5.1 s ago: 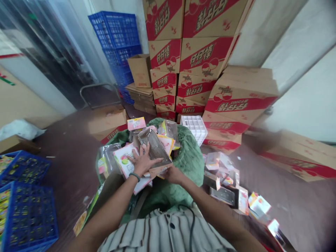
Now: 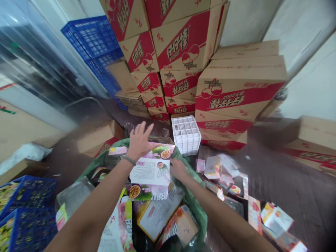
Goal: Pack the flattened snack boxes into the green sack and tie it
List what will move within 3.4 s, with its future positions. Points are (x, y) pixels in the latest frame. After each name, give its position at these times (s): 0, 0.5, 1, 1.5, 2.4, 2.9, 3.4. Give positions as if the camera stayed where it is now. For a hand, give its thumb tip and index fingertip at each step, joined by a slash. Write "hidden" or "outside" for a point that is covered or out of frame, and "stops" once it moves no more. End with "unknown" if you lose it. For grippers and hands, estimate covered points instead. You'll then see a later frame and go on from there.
green woven sack: (142, 203) (143, 198) (160, 191) (167, 192) (175, 194) stops
pink passion fruit snack box: (151, 172) (151, 166) (154, 158) (154, 170) (176, 177) (176, 177) (177, 166)
left hand: (158, 145)/(150, 130) (152, 184)/(155, 173) (158, 168)/(157, 158) (143, 159)/(144, 145) (145, 172)/(139, 163) (145, 170)/(138, 165) (146, 161)/(138, 156)
right hand: (170, 165)/(167, 165) (191, 141)/(189, 142) (210, 133)/(211, 133) unknown

